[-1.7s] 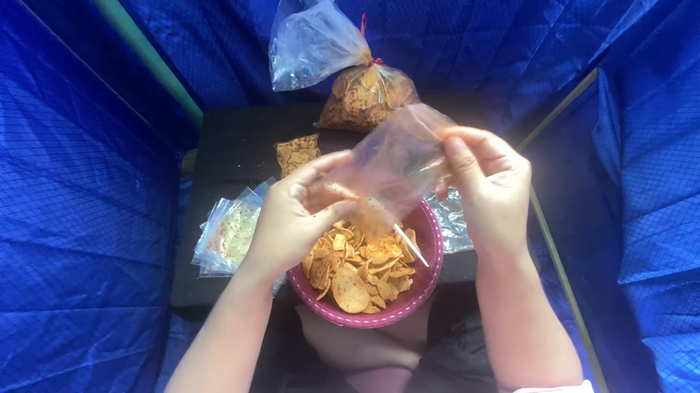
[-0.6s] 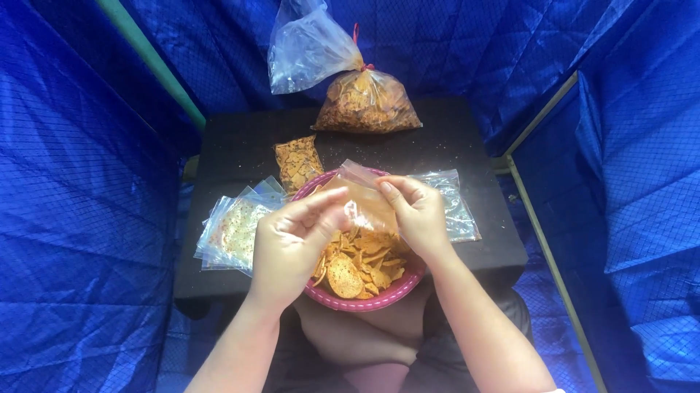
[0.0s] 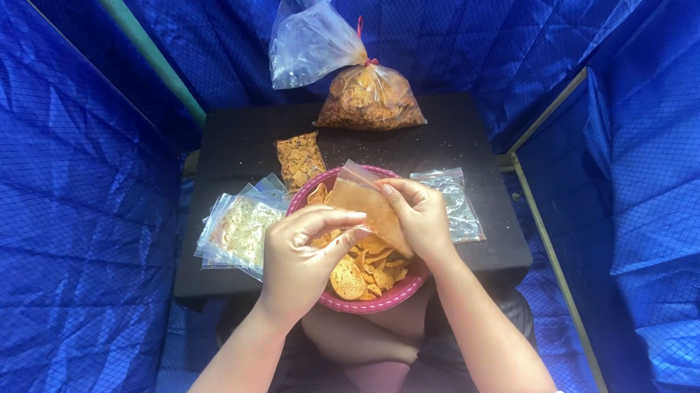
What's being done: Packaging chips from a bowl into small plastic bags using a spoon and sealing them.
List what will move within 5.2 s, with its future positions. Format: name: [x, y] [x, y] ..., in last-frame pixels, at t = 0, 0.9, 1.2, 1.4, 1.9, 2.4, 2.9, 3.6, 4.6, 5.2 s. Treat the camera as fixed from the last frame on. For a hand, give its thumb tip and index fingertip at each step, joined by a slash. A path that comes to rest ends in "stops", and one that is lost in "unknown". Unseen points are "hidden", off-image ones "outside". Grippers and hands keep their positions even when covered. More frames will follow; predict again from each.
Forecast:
small clear zip bag: [366, 205] [362, 217] [375, 223] [375, 222] [379, 229] [380, 233] [379, 228] [379, 225] [370, 213] [390, 189]
left hand: [361, 234]/[363, 215] [374, 212]/[348, 177] [366, 207]/[368, 201] [368, 209]/[379, 202] [370, 218]/[371, 214] [371, 230]/[362, 221] [367, 222]/[371, 209] [376, 221]/[368, 184] [340, 210]/[351, 189] [322, 219]/[326, 176]
right hand: [386, 187]/[377, 183] [377, 200]/[369, 195] [399, 229]/[384, 187] [386, 214]/[387, 208] [394, 225]/[402, 231] [392, 241]/[407, 237] [388, 244]/[401, 237] [382, 219]/[385, 214] [397, 210]/[399, 208] [415, 178]/[411, 173]

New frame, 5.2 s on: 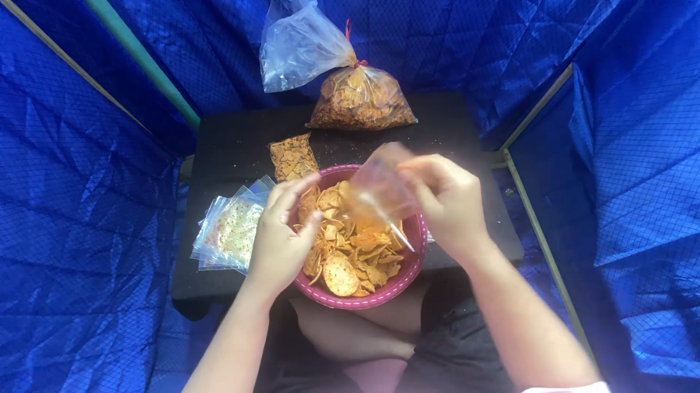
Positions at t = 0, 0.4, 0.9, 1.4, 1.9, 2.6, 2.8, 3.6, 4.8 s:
small clear zip bag: [382, 188] [360, 227] [365, 230] [384, 201] [483, 186] [437, 211] stops
left hand: [316, 218]/[319, 176] [359, 233]/[356, 220] [358, 218]/[350, 224] [362, 219]/[367, 205] [365, 201]/[365, 202] [317, 189]/[341, 176] [365, 195]/[373, 157] [361, 212]/[338, 153] [322, 158]/[324, 126]
right hand: [406, 176]/[402, 171] [359, 207]/[367, 218] [359, 212]/[363, 219] [419, 181]/[419, 181] [491, 141]/[480, 141] [323, 223]/[324, 179] [355, 182]/[353, 153] [366, 205]/[375, 171] [338, 217]/[331, 228]

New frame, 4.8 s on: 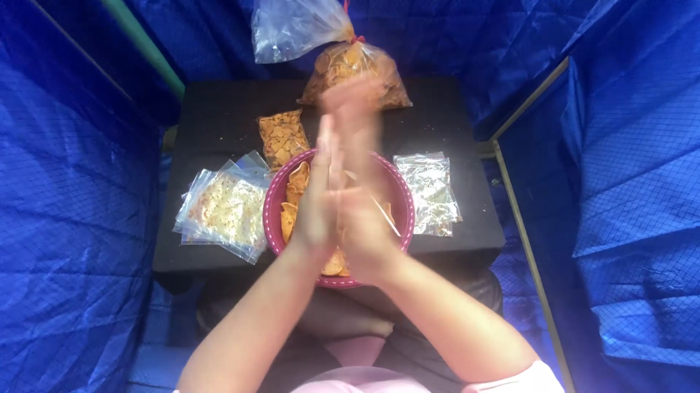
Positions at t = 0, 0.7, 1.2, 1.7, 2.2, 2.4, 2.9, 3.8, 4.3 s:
small clear zip bag: [227, 211] [227, 211] [227, 211] [227, 211] [227, 211] [227, 211] [227, 211] [138, 170] [212, 210]
left hand: [321, 138]/[323, 108] [372, 190]/[364, 129] [401, 222]/[414, 177] [222, 187]/[228, 137] [262, 259]/[250, 237] [252, 249]/[251, 244] [247, 237]/[245, 238] [102, 191]/[100, 176] [185, 210]/[179, 206]
right hand: [332, 200]/[325, 211] [361, 198]/[363, 144] [384, 169]/[330, 146] [362, 195]/[363, 161] [362, 210]/[364, 192] [362, 212]/[363, 197] [359, 211]/[361, 198] [363, 217]/[368, 211] [369, 211]/[375, 200]

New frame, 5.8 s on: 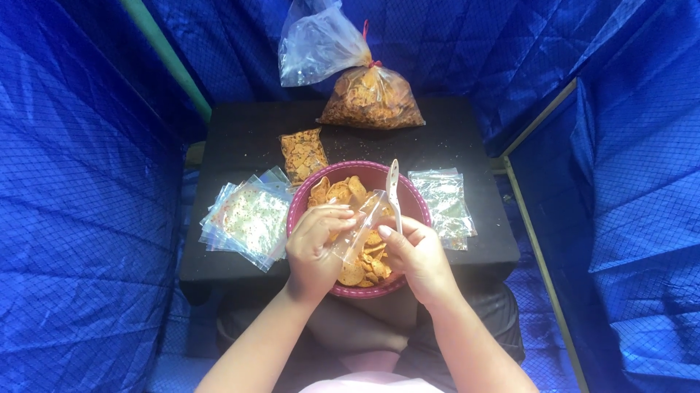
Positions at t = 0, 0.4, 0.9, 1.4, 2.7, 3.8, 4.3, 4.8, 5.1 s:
small clear zip bag: [355, 227] [357, 232] [357, 236] [352, 207] [360, 213] [306, 199] [289, 194] [306, 178] [304, 177]
white plastic spoon: [395, 194] [400, 195] [403, 198] [393, 191] [396, 182] [415, 195] [403, 258] [353, 276] [378, 227]
left hand: [360, 218]/[356, 225] [364, 226]/[360, 234] [365, 231]/[363, 238] [376, 226]/[374, 225] [336, 235]/[348, 196] [342, 206]/[295, 153] [320, 188]/[268, 153] [334, 182]/[297, 141] [332, 182]/[297, 141]
right hand: [381, 229]/[373, 224] [387, 230]/[378, 226] [382, 233]/[381, 232] [377, 224]/[375, 221] [390, 227]/[391, 216] [429, 209]/[422, 198] [432, 274]/[419, 253] [374, 295]/[364, 270] [402, 247]/[395, 229]

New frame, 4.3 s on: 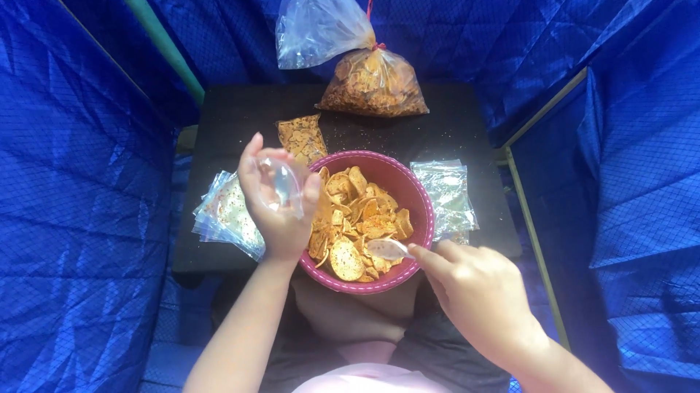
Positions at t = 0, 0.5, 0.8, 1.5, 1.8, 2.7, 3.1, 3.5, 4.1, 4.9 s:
small clear zip bag: [282, 183] [299, 166] [298, 165] [301, 168] [314, 165] [307, 168] [301, 169] [303, 171] [341, 183] [356, 196]
white plastic spoon: [400, 251] [348, 268] [374, 218] [382, 234] [371, 251] [362, 204] [360, 212] [360, 233] [411, 189] [370, 205]
left hand: [315, 178]/[259, 140] [329, 171]/[290, 128] [327, 170]/[290, 127] [326, 173]/[296, 136] [336, 175]/[311, 132] [331, 167]/[308, 141] [324, 161]/[300, 142] [321, 161]/[295, 140] [365, 198]/[343, 146] [398, 231]/[360, 139]
right hand: [429, 267]/[416, 246] [369, 287]/[360, 262] [398, 239]/[392, 220] [403, 260]/[396, 235] [392, 265]/[385, 247] [378, 208]/[376, 204] [376, 212]/[375, 210] [373, 234]/[373, 229] [435, 195]/[433, 189] [370, 221]/[382, 197]

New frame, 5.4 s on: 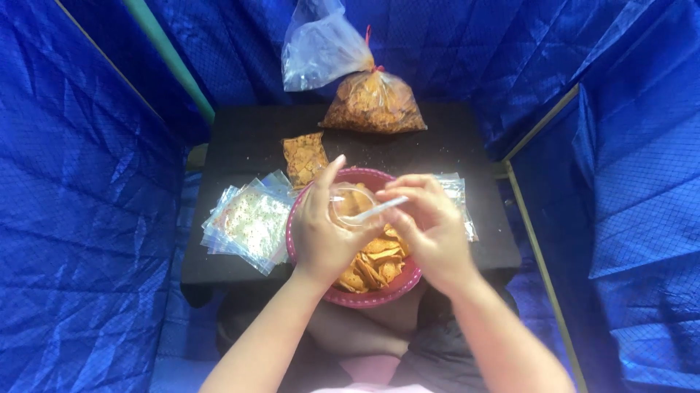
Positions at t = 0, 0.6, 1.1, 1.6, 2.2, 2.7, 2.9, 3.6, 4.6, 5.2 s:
small clear zip bag: [352, 206] [361, 206] [361, 204] [351, 210] [351, 214] [351, 210] [359, 218] [356, 215] [290, 185] [323, 202]
white plastic spoon: [375, 210] [396, 202] [396, 202] [399, 198] [390, 195] [379, 220] [378, 223] [375, 238] [425, 207] [379, 226]
left hand: [395, 219]/[341, 154] [362, 218]/[338, 163] [329, 198]/[336, 202] [348, 205]/[351, 213] [368, 213]/[362, 214] [353, 212]/[352, 212] [359, 217]/[356, 217] [355, 217]/[350, 216] [293, 178]/[276, 176] [330, 205]/[314, 178]
right hand: [384, 212]/[380, 195] [416, 188]/[396, 201] [416, 186]/[401, 198] [390, 200]/[383, 206] [375, 205]/[374, 193] [385, 218]/[377, 218] [376, 227]/[360, 237] [384, 249]/[376, 248] [484, 213]/[474, 212] [410, 222]/[402, 221]

